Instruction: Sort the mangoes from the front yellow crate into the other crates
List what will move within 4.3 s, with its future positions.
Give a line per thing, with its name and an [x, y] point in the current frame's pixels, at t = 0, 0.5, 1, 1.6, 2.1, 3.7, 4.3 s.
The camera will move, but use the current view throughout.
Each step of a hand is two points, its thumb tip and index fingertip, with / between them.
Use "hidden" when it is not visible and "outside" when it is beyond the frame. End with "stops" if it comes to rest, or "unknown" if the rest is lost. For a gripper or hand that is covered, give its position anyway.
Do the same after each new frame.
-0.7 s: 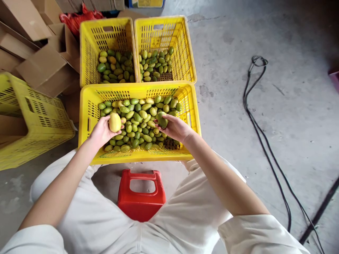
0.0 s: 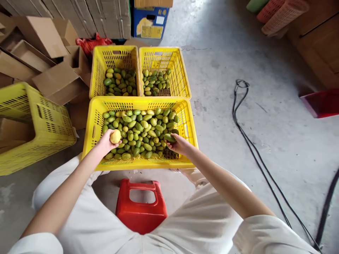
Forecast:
yellow mango: [115, 137] [117, 140] [119, 142] [115, 94] [122, 72] stops
small green mango: [169, 138] [160, 81] hidden hidden hidden hidden hidden
left hand: [116, 133]/[118, 130] [115, 134]/[116, 133] [120, 139]/[119, 136] [117, 88]/[117, 85] unknown
right hand: [167, 134]/[168, 135] [165, 90]/[165, 91] [164, 139]/[163, 140] [162, 152]/[161, 155] [163, 154]/[160, 157] [166, 146]/[169, 142] [162, 135]/[160, 125]

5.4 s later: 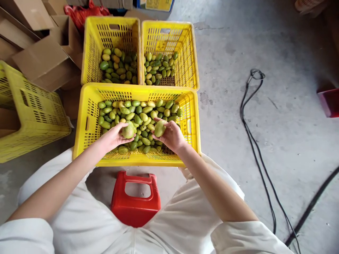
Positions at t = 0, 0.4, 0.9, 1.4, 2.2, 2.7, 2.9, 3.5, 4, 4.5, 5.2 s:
plump green mango: [128, 131] [130, 130] [127, 130] [132, 126] [129, 125] [133, 123] [125, 127] [127, 124] [125, 125] [125, 127] [123, 122]
slender pale green mango: [160, 128] [158, 127] [163, 129] [159, 123] [157, 122] [161, 118] [161, 120] [157, 120] [159, 120] [159, 123] [160, 119]
left hand: [129, 124]/[130, 125] [134, 124]/[129, 125] [134, 125]/[131, 124] [135, 118]/[131, 124] [135, 119]/[130, 122] [130, 120]/[128, 120] [128, 111]/[127, 119] [125, 117]/[132, 117] [128, 110]/[125, 118] [126, 112]/[130, 122] [120, 106]/[127, 112]
right hand: [160, 123]/[156, 121] [154, 122]/[155, 121] [162, 121]/[158, 120] [155, 113]/[160, 120] [157, 115]/[157, 118] [154, 114]/[160, 119] [154, 115]/[160, 120] [154, 115]/[157, 118] [155, 113]/[159, 116] [160, 115]/[155, 111] [159, 109]/[157, 115]

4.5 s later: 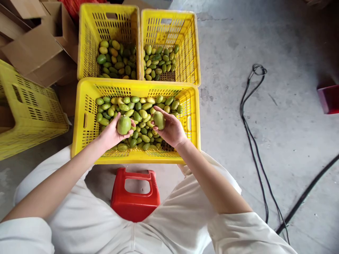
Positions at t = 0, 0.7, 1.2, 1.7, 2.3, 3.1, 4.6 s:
plump green mango: [123, 125] [122, 120] [121, 122] [126, 121] [127, 122] [123, 118] [125, 123]
left hand: [124, 109]/[129, 119] [118, 103]/[126, 109] [120, 112]/[126, 115] [128, 111]/[127, 114] [130, 116]/[123, 116] [124, 106]/[124, 112] [131, 117]/[129, 117]
right hand: [160, 112]/[154, 107] [159, 106]/[157, 112] [154, 118]/[157, 110] [156, 113]/[157, 111] [160, 113]/[160, 112] [163, 107]/[161, 112] [159, 111]/[161, 111]

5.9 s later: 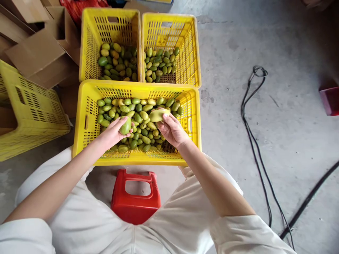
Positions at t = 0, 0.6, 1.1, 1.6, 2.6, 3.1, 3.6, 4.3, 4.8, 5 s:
plump green mango: [126, 126] [128, 119] [129, 122] [118, 125] [118, 111] [111, 109] [86, 102] [106, 104] [110, 105] [107, 105]
slender pale green mango: [159, 115] [159, 118] [159, 117] [170, 119] [182, 112] [182, 116] [178, 111] [173, 105] [182, 111] [179, 113]
left hand: [131, 115]/[129, 119] [128, 114]/[126, 115] [127, 111]/[125, 116] [121, 109]/[120, 117] [115, 101]/[116, 105] [105, 102]/[107, 98] [74, 82]/[93, 92] [97, 87]/[106, 95] [105, 97]/[106, 95] [100, 91]/[106, 98]
right hand: [158, 111]/[159, 110] [157, 118]/[159, 113] [158, 110]/[157, 116] [167, 107]/[164, 112] [186, 93]/[176, 111] [182, 98]/[178, 109] [180, 99]/[176, 104] [176, 99]/[174, 100] [183, 94]/[175, 108] [181, 97]/[175, 107]

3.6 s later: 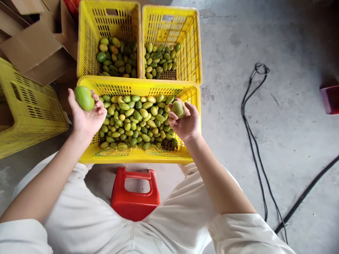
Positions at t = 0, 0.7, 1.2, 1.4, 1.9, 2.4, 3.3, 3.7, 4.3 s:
plump green mango: [84, 98] [105, 101] [109, 102] [106, 102] [102, 105] [105, 98] [103, 107] [108, 112] [111, 108]
slender pale green mango: [179, 109] [174, 102] [183, 108] [179, 111] [179, 106] [181, 104] [179, 112] [168, 111] [174, 110]
left hand: [71, 77]/[91, 89] [95, 83]/[105, 91] [104, 93]/[105, 91] [98, 87]/[105, 94] [93, 89]/[103, 88] [95, 83]/[104, 92] [101, 85]/[107, 100] [109, 99]/[112, 100] [107, 93]/[114, 98]
right hand: [181, 96]/[177, 102] [178, 95]/[175, 97] [184, 90]/[176, 105] [182, 94]/[176, 105] [184, 98]/[178, 93] [186, 97]/[176, 99] [182, 92]/[173, 106] [170, 108]/[165, 96] [177, 93]/[167, 103]

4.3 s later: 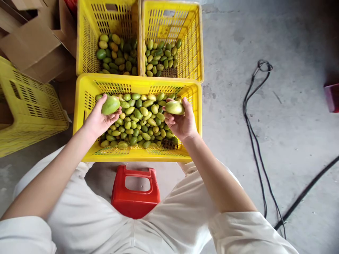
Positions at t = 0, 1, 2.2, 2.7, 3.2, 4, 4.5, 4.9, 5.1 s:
plump green mango: [110, 106] [105, 107] [110, 111] [115, 108] [113, 109] [108, 109] [112, 110] stops
slender pale green mango: [175, 108] [171, 106] [174, 110] [162, 112] [160, 110] [176, 112] [169, 111] [171, 116] [171, 116]
left hand: [106, 91]/[114, 96] [99, 92]/[106, 99] [110, 88]/[111, 102] [115, 94]/[116, 100] [109, 98]/[118, 98] [108, 89]/[112, 101] [109, 91]/[114, 101] [117, 95]/[116, 101] [120, 103]/[117, 105]
right hand: [178, 91]/[167, 101] [174, 98]/[164, 100] [175, 97]/[168, 104] [160, 105]/[161, 107] [161, 113]/[157, 104] [180, 90]/[168, 105] [171, 97]/[164, 103] [162, 109]/[173, 109] [164, 106]/[170, 108]

